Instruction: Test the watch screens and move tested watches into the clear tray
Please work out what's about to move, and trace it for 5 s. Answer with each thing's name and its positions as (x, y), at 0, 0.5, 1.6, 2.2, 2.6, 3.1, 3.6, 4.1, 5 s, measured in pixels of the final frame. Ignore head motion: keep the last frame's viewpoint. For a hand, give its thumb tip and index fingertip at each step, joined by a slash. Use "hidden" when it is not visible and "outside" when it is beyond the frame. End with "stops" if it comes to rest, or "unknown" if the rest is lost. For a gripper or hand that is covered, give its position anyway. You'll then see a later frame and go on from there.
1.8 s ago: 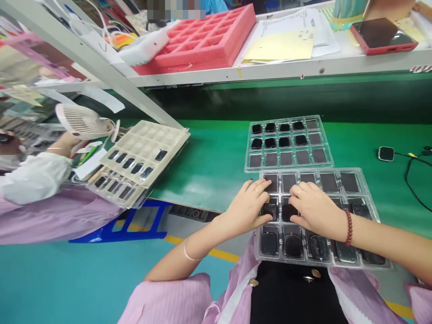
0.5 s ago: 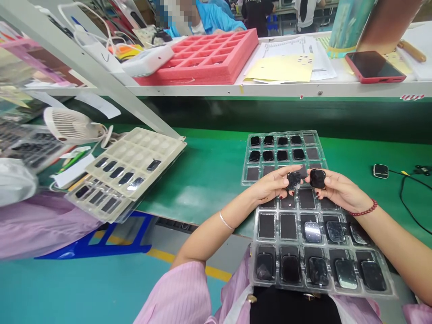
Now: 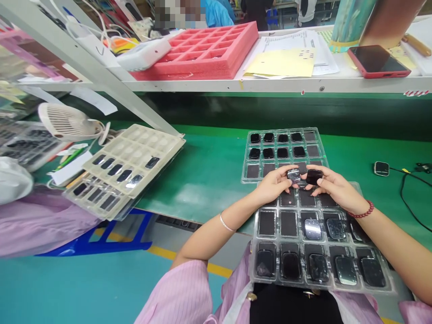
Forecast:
left hand: (295, 181)/(300, 167) (294, 175)/(299, 166) (292, 189)/(299, 171) (294, 188)/(300, 170) (296, 183)/(300, 169) (297, 179)/(301, 173) (295, 189)/(301, 174) stops
right hand: (314, 179)/(306, 167) (318, 176)/(308, 165) (312, 185)/(309, 173) (313, 188)/(310, 174) (314, 183)/(309, 175) (316, 177)/(308, 176) (314, 186)/(308, 171) (313, 182)/(307, 176) (313, 183)/(307, 172)

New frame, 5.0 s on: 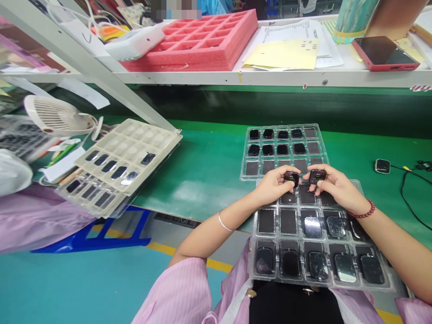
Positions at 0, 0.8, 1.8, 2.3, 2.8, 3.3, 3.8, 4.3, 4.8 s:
black square smartwatch: (317, 176) (315, 179) (315, 178) (316, 180) (316, 181) (319, 183) (323, 183) (321, 178) (320, 179)
left hand: (296, 185)/(300, 174) (295, 185)/(297, 166) (292, 185)/(299, 171) (293, 183)/(298, 171) (296, 183)/(299, 171) (298, 178)/(299, 179) (294, 175)/(300, 168) (295, 183)/(301, 168) (297, 184)/(301, 171)
right hand: (314, 181)/(307, 170) (313, 184)/(305, 171) (313, 185)/(306, 171) (314, 184)/(305, 172) (313, 184)/(305, 173) (316, 179)/(309, 180) (314, 182)/(312, 182) (313, 183)/(310, 173) (313, 184)/(310, 175)

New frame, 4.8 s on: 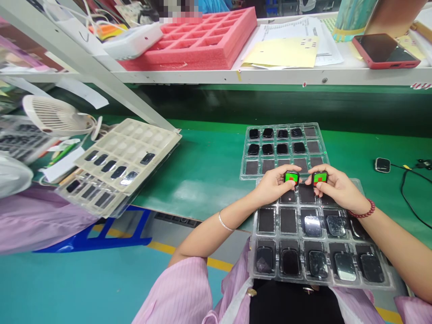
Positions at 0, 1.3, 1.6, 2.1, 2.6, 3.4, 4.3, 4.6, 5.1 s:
black square smartwatch: (320, 178) (318, 176) (319, 178) (316, 177) (322, 169) (318, 172) (320, 179) stops
left hand: (297, 183)/(301, 170) (292, 186)/(300, 166) (295, 183)/(299, 170) (292, 185)/(297, 168) (296, 183)/(296, 161) (297, 182)/(298, 162) (295, 184)/(303, 172) stops
right hand: (313, 183)/(310, 174) (313, 187)/(309, 170) (314, 184)/(308, 171) (313, 184)/(305, 168) (319, 177)/(314, 158) (317, 181)/(311, 163) (313, 185)/(310, 174) stops

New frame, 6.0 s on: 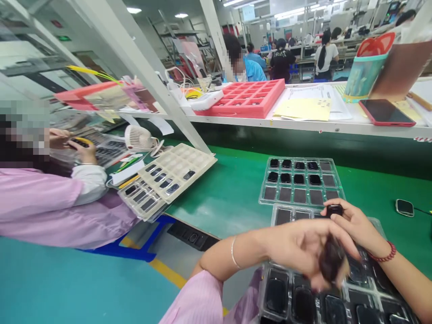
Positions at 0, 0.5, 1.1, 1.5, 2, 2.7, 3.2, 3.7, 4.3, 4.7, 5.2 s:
black square smartwatch: (331, 258) (340, 292) (315, 205) (312, 210) (270, 282) (314, 204) (311, 200) (313, 196) (315, 201) stops
black square smartwatch: (334, 212) (366, 224) hidden (343, 213) (342, 208) (341, 202) (334, 201) (332, 197) (331, 204) stops
left hand: (318, 279)/(348, 254) (312, 286)/(355, 267) (318, 206)/(316, 200) (318, 214)/(319, 206) (261, 277)/(292, 226) (320, 202)/(321, 201) (313, 210)/(317, 199) (314, 201)/(318, 186) (318, 208)/(319, 192) stops
right hand: (328, 214)/(324, 206) (367, 221)/(344, 207) (418, 310)/(347, 257) (342, 211)/(330, 197) unknown

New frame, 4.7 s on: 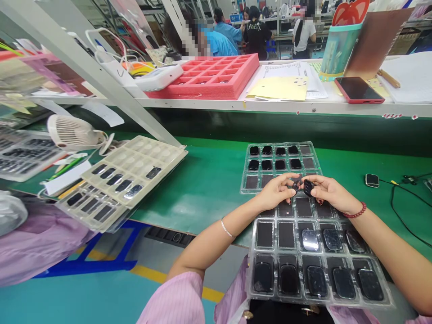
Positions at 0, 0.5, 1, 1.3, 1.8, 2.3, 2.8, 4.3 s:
black square smartwatch: (294, 186) (294, 187) (292, 188) (283, 193) (270, 207) (270, 207) (270, 207) hidden
black square smartwatch: (309, 187) (309, 187) (310, 189) (306, 194) (289, 205) stops
black square smartwatch: (310, 239) (310, 239) (310, 239) (310, 239) (310, 239) (316, 243) (291, 178) (295, 189)
black square smartwatch: (332, 239) (332, 239) (332, 239) (332, 239) (332, 239) (328, 198) (313, 183) (318, 190)
left hand: (299, 192)/(300, 177) (298, 192)/(299, 179) (295, 192)/(297, 182) (286, 192)/(287, 189) (306, 235)/(304, 226) (315, 255)/(318, 250) (296, 176)/(297, 168) (299, 186)/(302, 184)
right hand: (308, 191)/(301, 181) (308, 192)/(301, 181) (308, 193)/(300, 183) (300, 192)/(297, 189) (318, 220)/(324, 229) (322, 200)/(331, 197) (317, 182)/(308, 171) (313, 185)/(307, 186)

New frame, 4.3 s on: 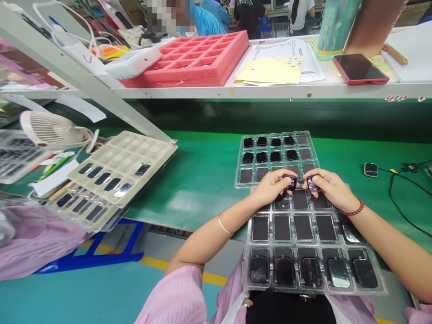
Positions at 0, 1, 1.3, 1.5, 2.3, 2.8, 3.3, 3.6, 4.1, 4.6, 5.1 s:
left hand: (294, 180)/(297, 177) (291, 189)/(298, 170) (293, 179)/(299, 175) (296, 185)/(296, 164) (292, 183)/(297, 176) (292, 183)/(297, 177) (292, 184)/(297, 178) (293, 189)/(298, 175) (293, 186)/(295, 173) (292, 188)/(296, 172) (286, 190)/(296, 171)
right hand: (309, 178)/(303, 179) (309, 189)/(303, 174) (310, 179)/(302, 177) (306, 184)/(303, 171) (309, 181)/(302, 174) (307, 182)/(301, 176) (307, 182)/(301, 177) (308, 181)/(302, 171) (307, 184)/(301, 172) (307, 185)/(301, 172) (307, 188)/(301, 173)

